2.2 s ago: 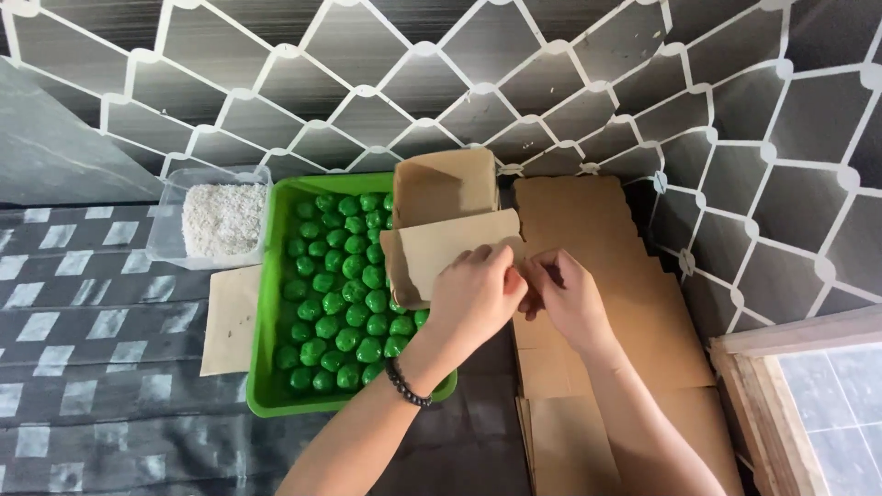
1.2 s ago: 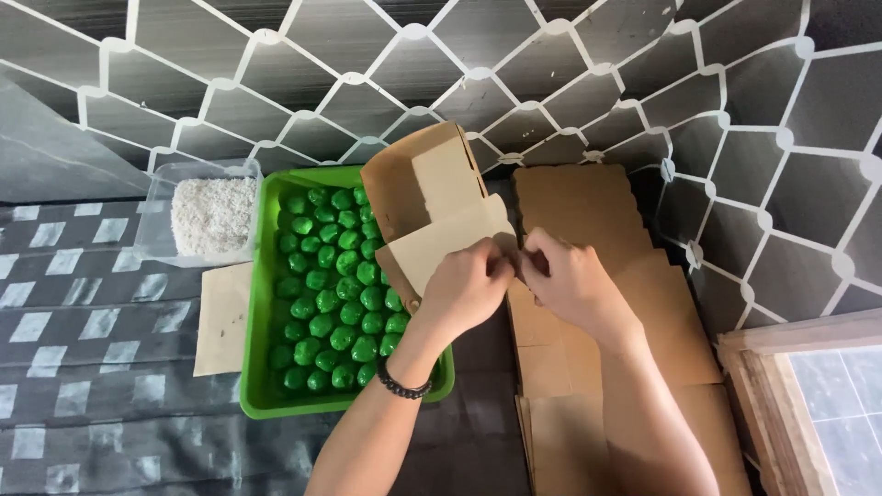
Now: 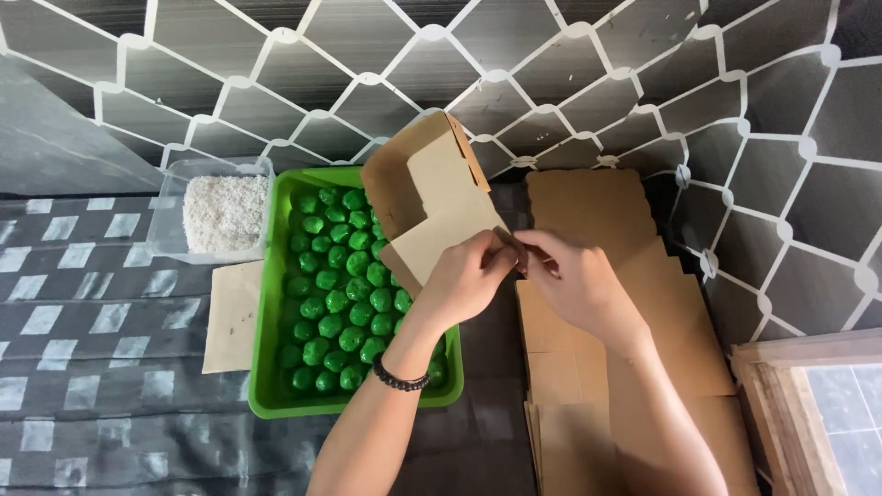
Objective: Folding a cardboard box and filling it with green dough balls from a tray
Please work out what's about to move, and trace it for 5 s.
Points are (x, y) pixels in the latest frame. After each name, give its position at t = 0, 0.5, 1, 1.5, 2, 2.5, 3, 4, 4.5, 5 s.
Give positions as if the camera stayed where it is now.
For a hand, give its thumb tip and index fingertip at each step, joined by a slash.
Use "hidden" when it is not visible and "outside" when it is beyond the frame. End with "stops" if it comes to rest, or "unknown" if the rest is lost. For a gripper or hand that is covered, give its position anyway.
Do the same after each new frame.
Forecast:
brown cardboard box: (436, 214) (439, 215) (437, 208) (441, 206) (442, 204) (439, 205) (442, 206) (442, 209) (435, 205) (501, 309)
left hand: (516, 254)/(507, 264) (515, 247)/(503, 266) (510, 248)/(503, 256) (507, 239)/(501, 248) (511, 237)/(503, 244) (511, 248)/(503, 239) (510, 250)/(506, 241) (512, 252)/(509, 243) (513, 234)/(521, 206) (548, 230)/(549, 241)
right hand: (532, 255)/(517, 237) (530, 250)/(534, 254) (523, 245)/(521, 250) (531, 225)/(523, 244) (530, 225)/(522, 239) (524, 226)/(518, 236) (524, 238)/(519, 240) (520, 240)/(515, 243) (529, 253)/(533, 234) (590, 248)/(593, 232)

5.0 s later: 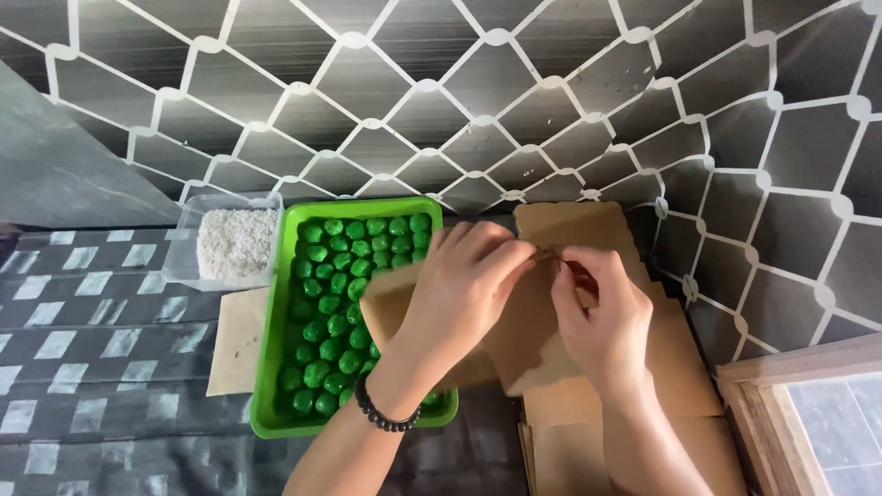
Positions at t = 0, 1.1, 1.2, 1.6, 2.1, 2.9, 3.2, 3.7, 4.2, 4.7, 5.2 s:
brown cardboard box: (489, 324) (499, 348) (501, 349) (508, 309) (550, 308) (557, 281) (581, 283) (536, 296) (524, 269) (509, 280) (511, 262)
left hand: (528, 251)/(529, 260) (512, 262)/(517, 261) (505, 255)/(513, 252) (499, 268)/(501, 254) (515, 296)/(509, 275) (495, 280)/(494, 291) (511, 283)/(485, 289) (470, 242)/(458, 256) (442, 212)/(432, 220) (436, 197)/(418, 207) (460, 248)/(438, 207)
right hand: (569, 268)/(571, 254) (548, 260)/(547, 249) (549, 262)/(553, 249) (541, 274)/(533, 248) (541, 275)/(537, 281) (511, 277)/(513, 283) (511, 280)/(508, 287) (519, 286)/(520, 261) (587, 249)/(600, 279) (574, 237)/(577, 219) (575, 226)/(622, 174)

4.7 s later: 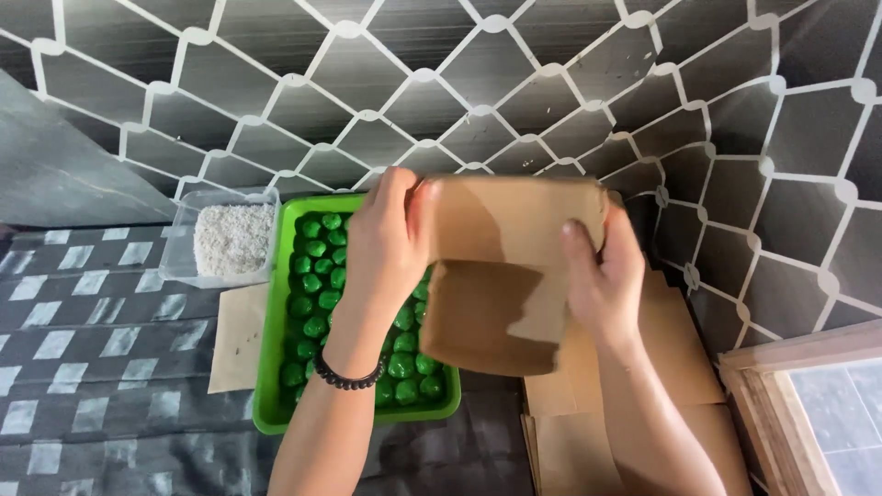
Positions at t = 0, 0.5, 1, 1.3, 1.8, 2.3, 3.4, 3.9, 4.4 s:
brown cardboard box: (510, 270) (513, 251) (517, 252) (495, 230) (517, 214) (506, 211) (552, 268) (526, 273) (557, 273)
left hand: (434, 186)/(417, 198) (460, 238)/(437, 197) (463, 249)/(443, 195) (470, 241)/(417, 178) (473, 248)/(446, 195) (483, 321)/(407, 201) (516, 344)/(497, 277) (495, 349)/(480, 285) (515, 358)/(508, 290)
right hand: (575, 225)/(579, 207) (576, 214)/(623, 160) (552, 243)/(610, 175) (559, 241)/(584, 176) (581, 228)/(582, 195) (544, 259)/(571, 192) (601, 313)/(608, 251) (580, 316)/(579, 258) (607, 304)/(610, 259)

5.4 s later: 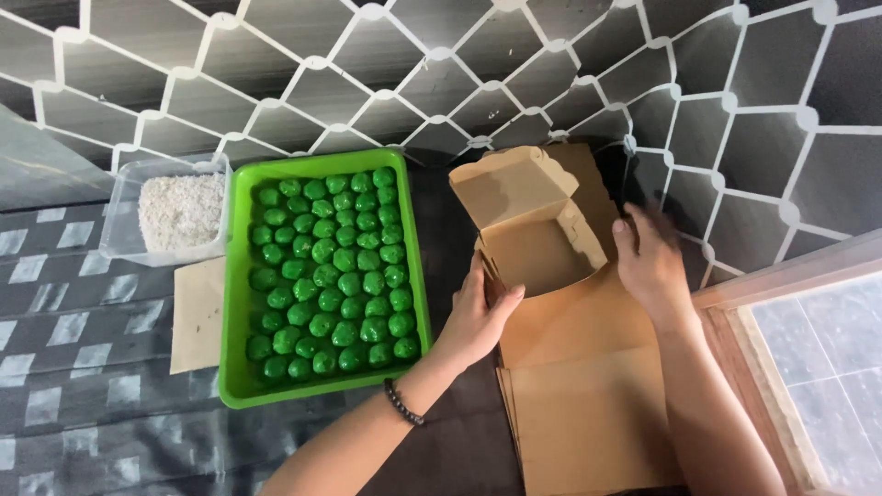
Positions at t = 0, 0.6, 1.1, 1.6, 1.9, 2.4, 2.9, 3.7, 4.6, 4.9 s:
brown cardboard box: (528, 225) (526, 222) (533, 209) (533, 209) (533, 209) (533, 209) (533, 209) (527, 206) stops
green dough ball: (345, 259) (345, 259) (345, 259) (345, 259) (345, 259) (345, 259) (415, 230) (495, 222) (491, 227) (489, 228)
left hand: (534, 281)/(478, 241) (412, 291)/(409, 244) (234, 288)/(224, 306) (286, 256)/(287, 256) (266, 258)/(273, 257) (292, 267)/(295, 258) (405, 264)/(408, 245) (479, 278)/(486, 279) (358, 248)/(356, 246) (296, 260)/(289, 267)
right hand: (618, 214)/(628, 202) (569, 240)/(581, 186) (518, 286)/(535, 292) (343, 262)/(333, 251) (342, 267)/(339, 249) (341, 265)/(331, 248) (406, 250)/(401, 216) (523, 241)/(495, 231) (423, 254)/(400, 241) (357, 288)/(343, 283)

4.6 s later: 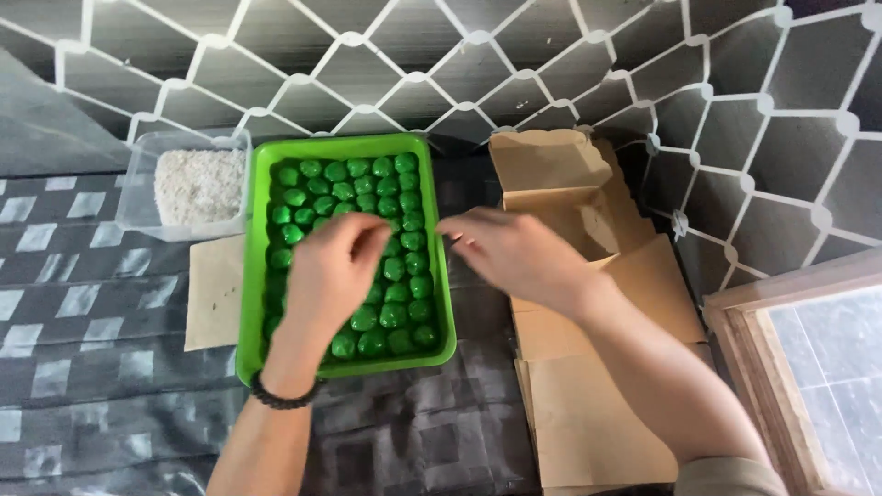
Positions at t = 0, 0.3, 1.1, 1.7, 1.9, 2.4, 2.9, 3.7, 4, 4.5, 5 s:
green dough ball: hidden hidden (431, 221) (537, 222) (534, 223) hidden hidden (527, 222) stops
left hand: (391, 233)/(388, 230) (322, 243)/(315, 250) (343, 245)/(341, 245) (504, 273)/(517, 253) (503, 269)/(510, 266) (496, 266)/(512, 263) (502, 266)/(507, 267) (503, 268)/(505, 271) (500, 270)/(506, 271) (446, 244)/(457, 224) (287, 258)/(291, 252)
right hand: (458, 242)/(437, 227) (381, 274)/(367, 269) (432, 241)/(422, 206) (567, 229)/(531, 202) (564, 231)/(532, 213) (539, 226)/(509, 210) (537, 230)/(516, 207) (548, 235)/(529, 203) (551, 228)/(526, 203) (509, 220)/(502, 198) (365, 263)/(333, 258)

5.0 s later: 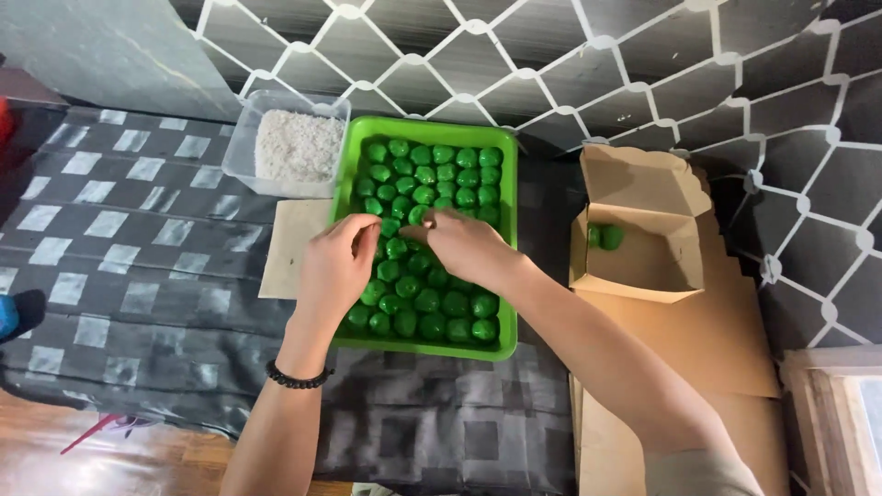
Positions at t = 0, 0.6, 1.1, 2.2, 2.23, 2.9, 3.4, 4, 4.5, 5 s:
green dough ball: (432, 241) (445, 243) (649, 228) (631, 236) (632, 236) (638, 244) (626, 236) (633, 240) stops
left hand: (375, 227)/(379, 223) (371, 218)/(376, 216) (519, 270)/(530, 257) (579, 281)/(593, 276) (580, 281)/(593, 276) (568, 287)/(589, 265) (570, 287)/(588, 276) (569, 279)/(562, 300) (575, 308)/(580, 292) (569, 305)/(582, 303)
right hand: (441, 247)/(412, 236) (457, 258)/(436, 228) (648, 240)/(639, 211) (636, 255)/(631, 225) (635, 255)/(630, 225) (644, 224)/(641, 225) (631, 257)/(637, 236) (491, 240)/(479, 233) (464, 238)/(452, 238) (480, 249)/(459, 253)

